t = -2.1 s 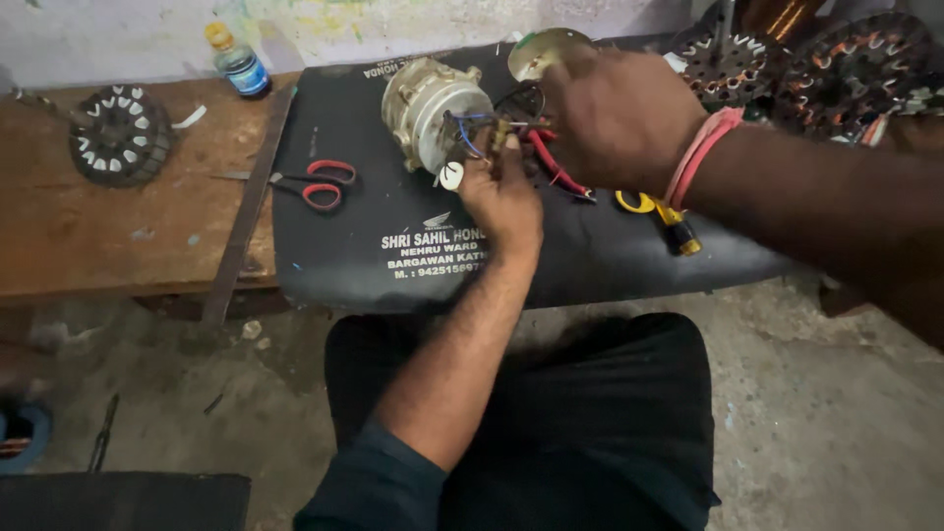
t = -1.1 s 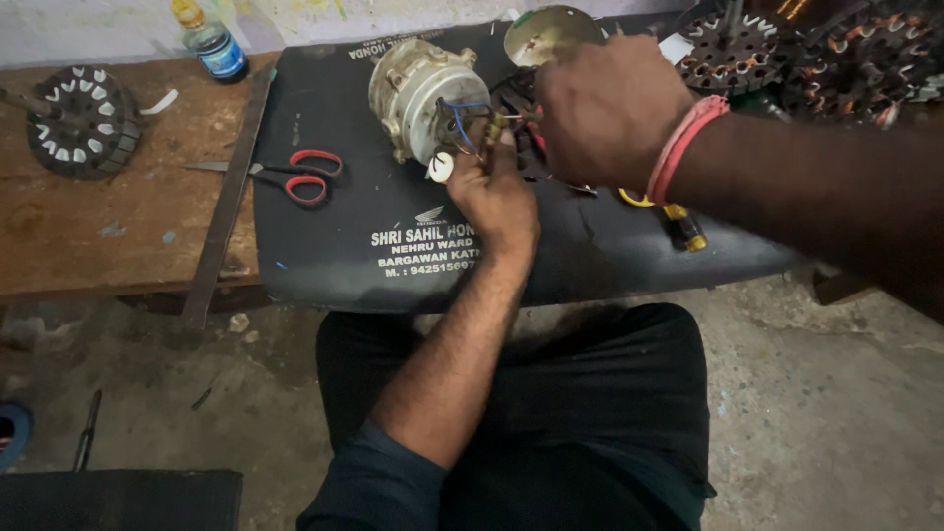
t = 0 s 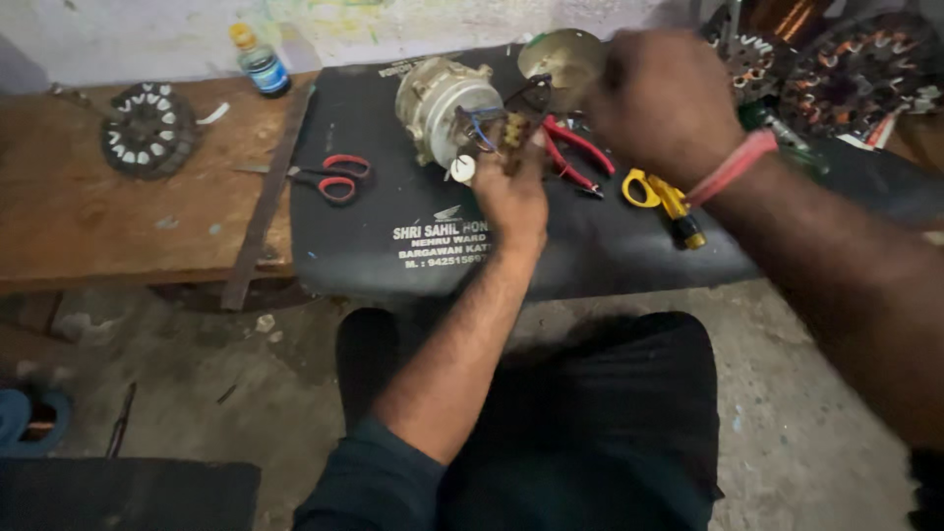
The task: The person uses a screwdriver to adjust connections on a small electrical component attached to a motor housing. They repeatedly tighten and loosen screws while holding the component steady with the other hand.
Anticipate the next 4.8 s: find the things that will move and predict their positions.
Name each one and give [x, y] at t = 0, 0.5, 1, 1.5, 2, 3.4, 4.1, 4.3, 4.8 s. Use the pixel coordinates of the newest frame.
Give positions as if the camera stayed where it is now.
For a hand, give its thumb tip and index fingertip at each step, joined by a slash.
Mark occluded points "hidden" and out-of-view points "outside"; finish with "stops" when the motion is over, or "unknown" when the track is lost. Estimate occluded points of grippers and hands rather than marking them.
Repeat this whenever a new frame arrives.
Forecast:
thin screwdriver with amber handle: [583, 97] [619, 126] [650, 150] [650, 150] [650, 150] [650, 150] [657, 135] [662, 136] [571, 173]
white cylindrical capacitor: [463, 168] [483, 179] [483, 179] [483, 179] [483, 179] [483, 179] [460, 167] stops
left hand: [537, 138]/[522, 120] [493, 209]/[487, 181] [481, 168]/[486, 137] [478, 145]/[488, 135] [486, 154]/[496, 143] [518, 216]/[499, 192] [500, 160]/[502, 147] [499, 165]/[506, 150] [499, 166]/[506, 155]
right hand: [597, 86]/[617, 77] [622, 133]/[640, 108] [537, 186]/[549, 158] [534, 190]/[547, 162] [529, 195]/[544, 155] [553, 162]/[560, 117] [666, 144]/[671, 127] [672, 125]/[686, 123] [579, 185]/[589, 167]

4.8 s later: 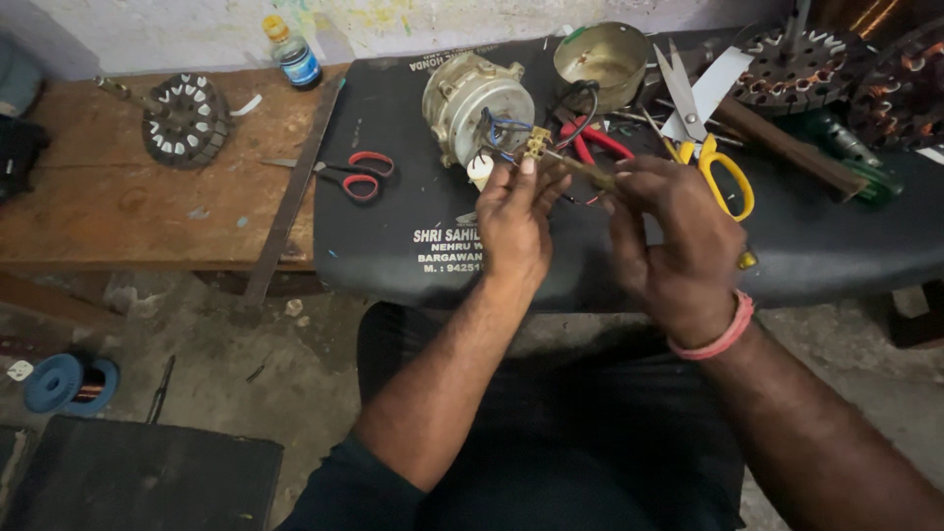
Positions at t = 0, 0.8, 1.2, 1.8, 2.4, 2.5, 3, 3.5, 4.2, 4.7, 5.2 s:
thin screwdriver with amber handle: [602, 178] [594, 154] [596, 149] [614, 142] [607, 144] [610, 143] [612, 139] [612, 140] [670, 139] [680, 147] [680, 147]
left hand: [527, 162]/[535, 151] [544, 152]/[537, 135] [543, 151]/[533, 133] [545, 155]/[534, 140] [547, 156]/[535, 139] [547, 155]/[536, 137] [549, 153]/[536, 136] [550, 151]/[539, 134] [548, 205]/[536, 179] [493, 160]/[499, 129] [538, 168]/[491, 168]
right hand: [610, 191]/[622, 174] [592, 170]/[605, 157] [608, 158]/[612, 138] [607, 156]/[630, 111] [623, 129]/[635, 120] [613, 136]/[627, 117] [611, 139]/[630, 116] [616, 142]/[629, 116] [683, 145]/[685, 132] [530, 177]/[548, 113] [540, 169]/[542, 111]

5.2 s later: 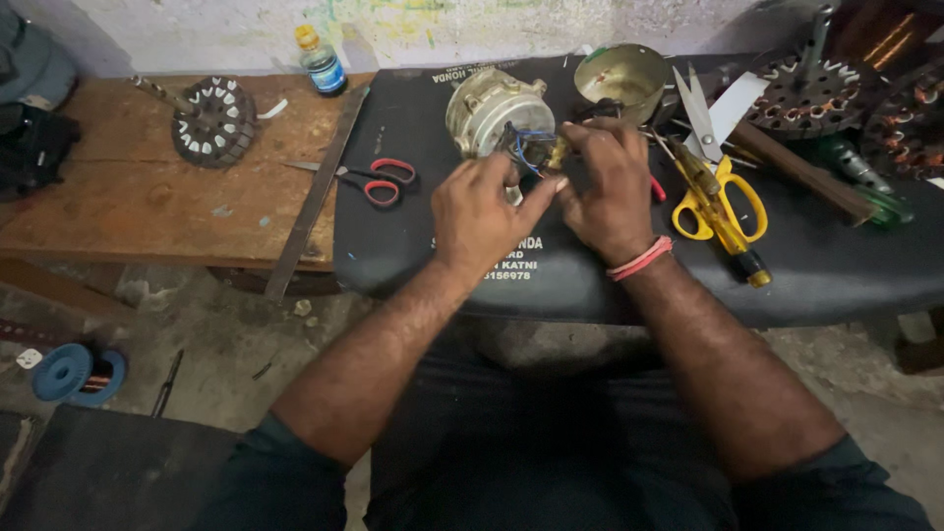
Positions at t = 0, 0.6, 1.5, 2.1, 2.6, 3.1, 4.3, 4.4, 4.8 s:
yellowish wired terminal block: [558, 152] [559, 155] [560, 157] [557, 162] [557, 159] [558, 160] [552, 168] stops
white cylindrical capacitor: [512, 193] [507, 190] [552, 195] stops
left hand: [558, 185]/[512, 183] [536, 182]/[501, 170] [514, 184]/[525, 149] [521, 164]/[539, 150] [518, 184]/[544, 161] [517, 182]/[530, 165] stops
right hand: [559, 185]/[565, 130] [557, 176]/[568, 133] [556, 180]/[570, 136] [556, 182]/[568, 141] [553, 185]/[569, 140] [561, 187]/[567, 138] [552, 195]/[561, 149] stops

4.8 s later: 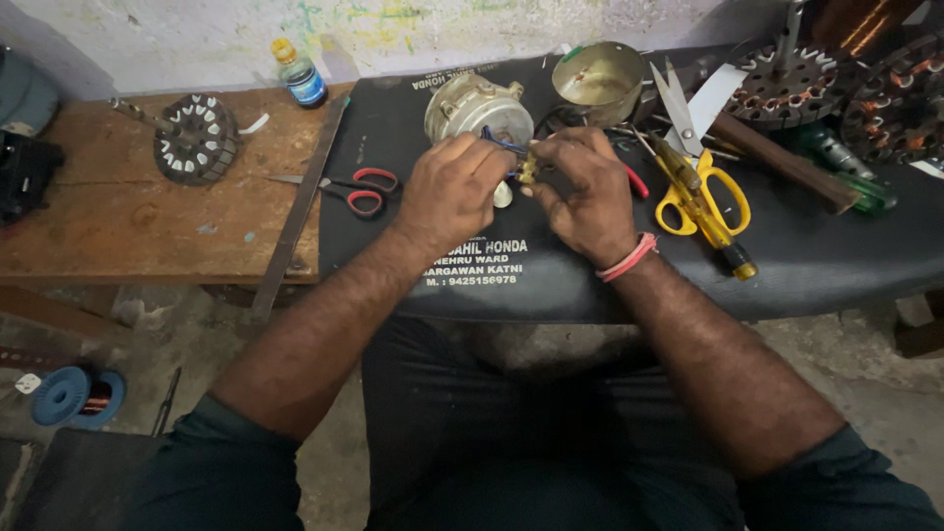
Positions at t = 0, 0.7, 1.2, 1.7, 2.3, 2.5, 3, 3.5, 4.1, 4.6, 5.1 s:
left hand: [494, 185]/[509, 165] [494, 183]/[511, 160] [501, 168]/[513, 157] [501, 169]/[514, 154] [505, 163]/[505, 148] [506, 163]/[506, 147] [506, 164]/[504, 146] [506, 167]/[506, 156] [481, 181]/[478, 160] [496, 172]/[506, 154] [499, 158]/[502, 145]
right hand: [532, 193]/[537, 151] [528, 194]/[534, 152] [528, 191]/[535, 149] [527, 190]/[535, 149] [529, 189]/[535, 149] [529, 188]/[535, 148] [529, 190]/[542, 154] [533, 190]/[539, 157] [532, 186]/[539, 152] [541, 176]/[542, 136] [520, 195]/[519, 170]

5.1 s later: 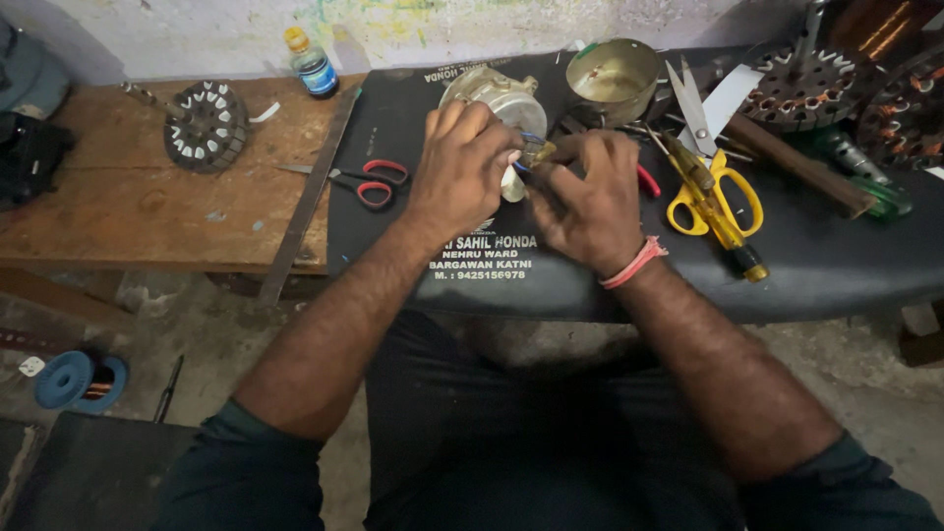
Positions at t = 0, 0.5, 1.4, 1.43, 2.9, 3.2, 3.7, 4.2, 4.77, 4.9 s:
right hand: [534, 193]/[534, 168] [533, 191]/[511, 169] [544, 160]/[551, 151] [545, 160]/[548, 147] [546, 144]/[545, 159] [564, 174]/[579, 137] [556, 175]/[560, 129] [557, 177]/[561, 134] [554, 180]/[565, 143] [555, 181]/[565, 142]

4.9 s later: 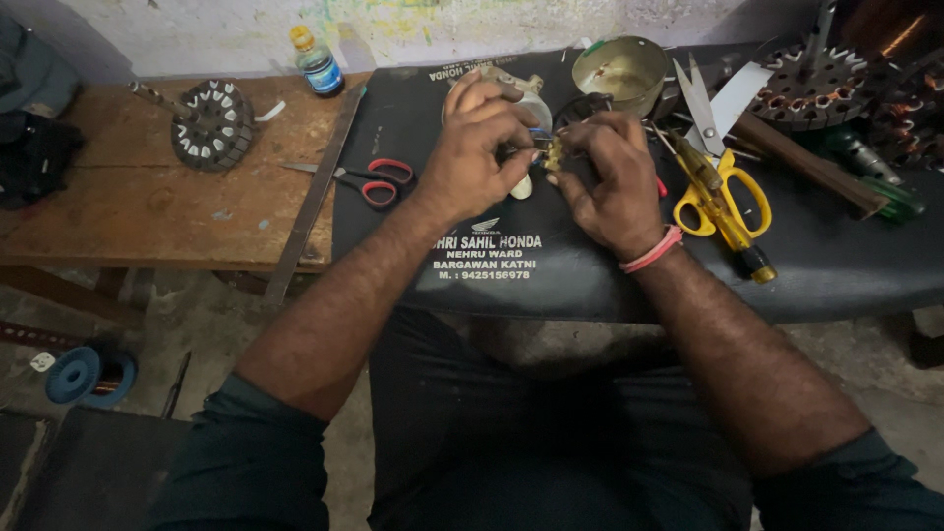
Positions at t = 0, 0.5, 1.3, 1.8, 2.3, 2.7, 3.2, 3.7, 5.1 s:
left hand: [533, 156]/[523, 149] [533, 157]/[529, 146] [532, 162]/[530, 147] [523, 171]/[529, 149] [517, 168]/[527, 146] [519, 172]/[527, 144] [523, 193]/[525, 146] [539, 189]/[529, 145] [551, 179]/[537, 151]
right hand: [557, 179]/[567, 140] [553, 181]/[562, 147] [552, 183]/[563, 150] [550, 180]/[561, 148] [547, 187]/[558, 151] [542, 186]/[556, 153] [548, 177]/[558, 147] [553, 183]/[556, 148] [696, 169]/[707, 161]

